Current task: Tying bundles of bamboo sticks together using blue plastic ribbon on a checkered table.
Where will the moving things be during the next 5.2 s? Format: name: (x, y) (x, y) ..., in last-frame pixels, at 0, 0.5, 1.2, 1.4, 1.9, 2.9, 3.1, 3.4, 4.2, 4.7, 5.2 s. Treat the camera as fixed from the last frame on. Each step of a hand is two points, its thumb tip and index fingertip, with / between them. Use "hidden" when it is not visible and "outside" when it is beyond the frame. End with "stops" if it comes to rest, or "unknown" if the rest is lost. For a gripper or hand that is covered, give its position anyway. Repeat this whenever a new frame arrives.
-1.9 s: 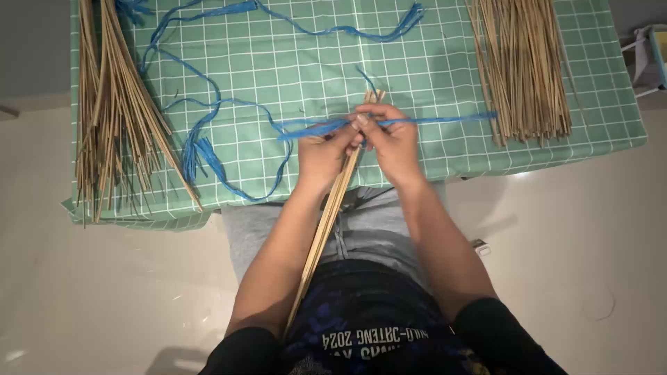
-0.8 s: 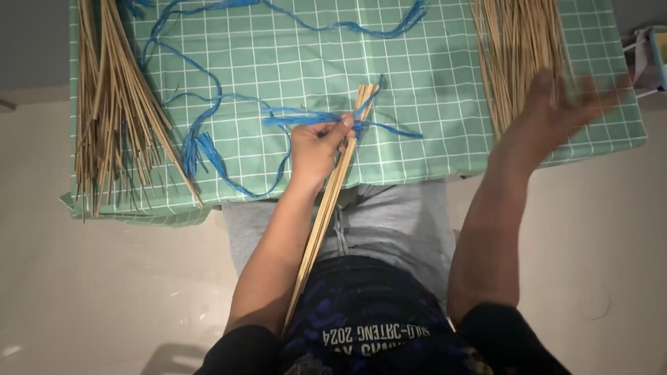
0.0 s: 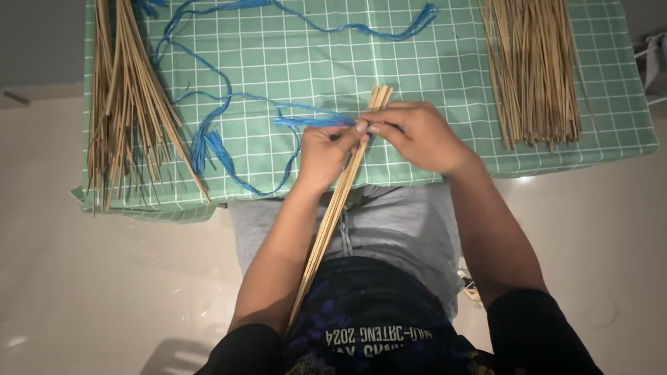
bundle of bamboo sticks: (337, 206) (333, 203) (333, 202) (333, 202) (334, 202) (338, 200) (336, 200) (342, 196) (332, 192) (339, 198) (334, 193)
blue plastic ribbon: (361, 123) (365, 120) (364, 122) (360, 123) (362, 125) (359, 118) (362, 122) (372, 123) (358, 115) (374, 126) (375, 112)
left hand: (365, 124)/(363, 140) (365, 125)/(367, 119) (351, 122)/(360, 120) (344, 117)/(355, 119) (345, 119)/(359, 109) (349, 117)/(354, 130) (355, 116)/(357, 132) (348, 112)/(358, 120) (328, 105)/(339, 115) (337, 109)/(345, 118) (360, 190)/(360, 170)
right hand: (370, 128)/(360, 118) (386, 111)/(385, 120) (379, 96)/(376, 111) (374, 95)/(369, 107) (377, 89)/(368, 100) (362, 122)/(365, 120) (367, 130)/(372, 138) (383, 130)/(395, 148) (401, 143)/(397, 149) (417, 138)/(413, 139) (455, 122)/(442, 123)

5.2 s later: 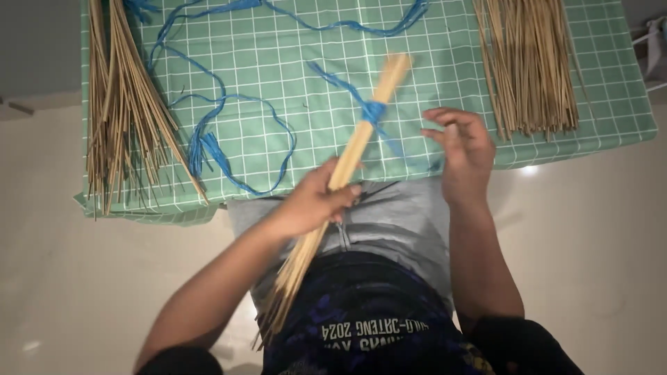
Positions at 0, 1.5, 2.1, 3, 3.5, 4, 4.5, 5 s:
bundle of bamboo sticks: (333, 193) (219, 194) (233, 115) (231, 110) (143, 70) (154, 71) (150, 70) (177, 84)
blue plastic ribbon: (373, 111) (380, 174) (373, 180) outside (227, 42) outside stops
left hand: (359, 189)/(359, 169) (290, 180)/(297, 171) (298, 138)/(322, 129) (217, 184)/(217, 140) (159, 125)/(138, 76) (165, 119)/(146, 84) (166, 113)/(146, 88) (300, 158)/(288, 139)
right hand: (453, 120)/(440, 121) (387, 171)/(394, 144) (364, 192)/(388, 197) (411, 175)/(432, 145) (390, 202)/(398, 180) stops

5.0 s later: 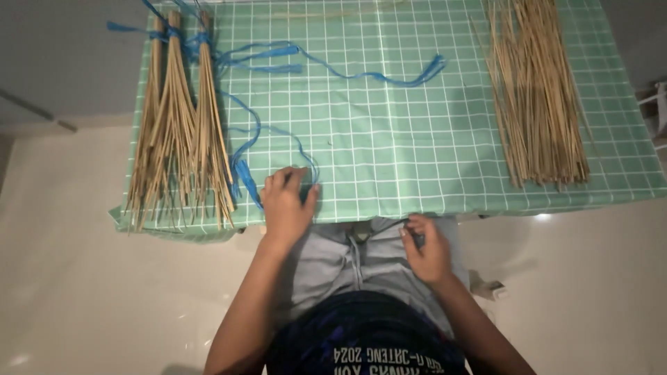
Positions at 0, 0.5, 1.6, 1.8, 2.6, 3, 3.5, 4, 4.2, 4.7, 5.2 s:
blue plastic ribbon: (307, 159) (304, 159) (374, 116) stops
blue plastic ribbon: (266, 47) (266, 47) (261, 50) (259, 51) (305, 42) (312, 37) stops
left hand: (318, 190)/(307, 172) (314, 187)/(314, 178) (264, 144)/(253, 136) (254, 141)/(253, 144) (333, 173)/(326, 153) (335, 186)/(329, 168) (322, 181)/(339, 163) (339, 198)/(350, 171) (342, 196)/(348, 170) stops
right hand: (402, 232)/(412, 219) (401, 231)/(407, 218) (406, 230)/(418, 220) (407, 232)/(430, 206) (406, 225)/(416, 206) (433, 212)/(436, 205) (507, 145)/(536, 139) (515, 143)/(546, 127) (526, 145)/(544, 127) (538, 144)/(540, 141) (531, 136)/(528, 136)

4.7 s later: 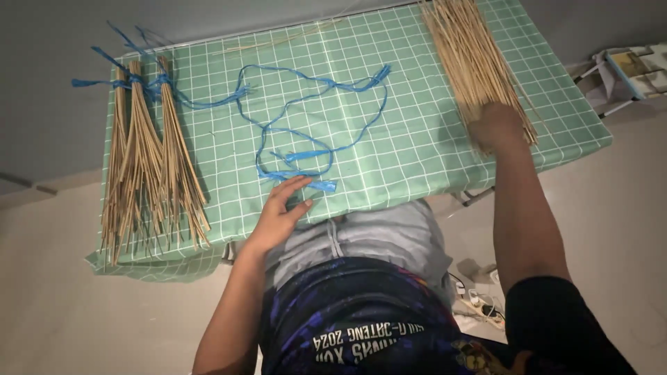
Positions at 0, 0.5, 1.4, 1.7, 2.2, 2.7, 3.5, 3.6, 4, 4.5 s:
bunch of bamboo sticks: hidden (473, 70) (479, 60) (480, 52) (490, 47) (498, 47) (468, 50) (456, 50) (411, 64) (360, 73)
left hand: (310, 203)/(311, 180) (311, 204)/(311, 181) (309, 204)/(310, 181) (308, 208)/(309, 184) (309, 208)/(309, 184) (310, 209)/(310, 185) (386, 137)/(384, 126) (378, 100)/(382, 91) (350, 76)/(401, 76) (373, 107)/(320, 72)
right hand: (483, 127)/(485, 124) (475, 121)/(473, 122) (487, 107)/(495, 96) (493, 104)/(491, 101) (500, 91)/(495, 87) (498, 81)/(494, 70) (461, 82)/(459, 49) (450, 88)/(447, 64) (412, 115)/(408, 85) (369, 118)/(358, 100)

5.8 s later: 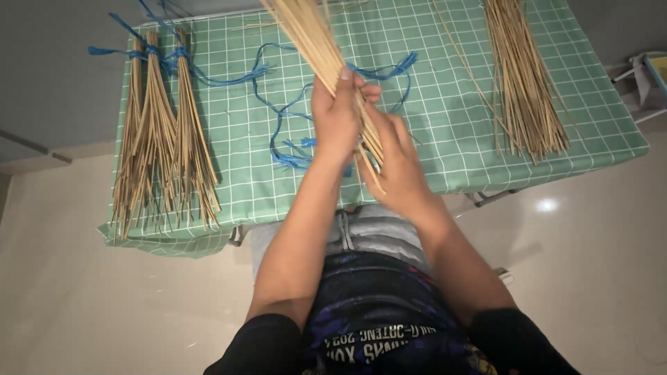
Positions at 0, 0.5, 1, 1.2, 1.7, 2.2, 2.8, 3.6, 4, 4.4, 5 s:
bunch of bamboo sticks: (325, 60) (321, 60) (397, 67) (427, 63) (388, 61) (378, 51) (347, 54) (364, 56) (352, 49) stops
few thin bamboo sticks: (466, 65) (466, 65) (466, 65) (466, 65) (466, 65) (466, 65) (466, 65) (481, 58) (489, 53) (510, 50) (514, 49)
left hand: (339, 71)/(350, 73) (355, 77)/(325, 52) (420, 111)/(414, 98) (422, 124)/(417, 116) (402, 115)/(401, 116) (391, 120)/(393, 117) (382, 123)/(389, 111) (385, 126)/(393, 116) (381, 124)/(387, 115) stops
right hand: (361, 155)/(363, 103) (355, 186)/(376, 103) (346, 158)/(352, 115) (341, 157)/(348, 116) (345, 151)/(358, 115) (356, 149)/(372, 117) (491, 121)/(502, 112) (512, 125)/(508, 132) (512, 121)/(505, 129) (513, 119)/(509, 124) (529, 111)/(524, 118)

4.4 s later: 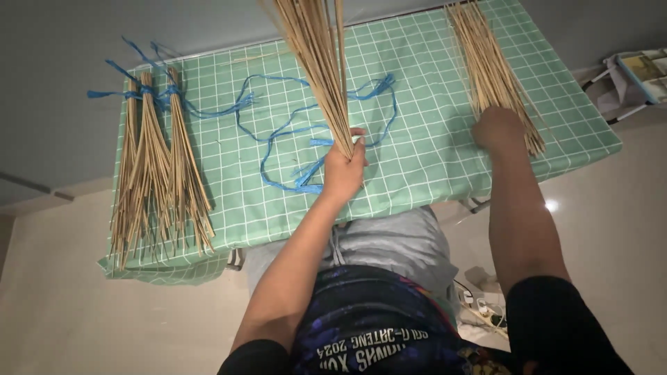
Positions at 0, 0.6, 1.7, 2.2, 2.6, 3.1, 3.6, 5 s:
bunch of bamboo sticks: (325, 79) (322, 76) (333, 76) (337, 78) (344, 82) (370, 80) (366, 79) (310, 76)
few thin bamboo sticks: (462, 68) (458, 69) (354, 73) (360, 65) (377, 67) (412, 51) (404, 56) hidden
left hand: (360, 142)/(365, 135) (360, 140)/(364, 133) (353, 138)/(360, 137) (365, 135)/(368, 143) (369, 137)/(375, 146) (379, 141)/(379, 151) (383, 140)/(374, 151) (361, 105)/(362, 105)
right hand: (488, 126)/(485, 131) (499, 118)/(496, 125) (366, 163)/(362, 162) (367, 163)/(367, 155) (490, 120)/(493, 119) (512, 123)/(511, 130) (520, 119)/(521, 117) (386, 188)/(382, 175)

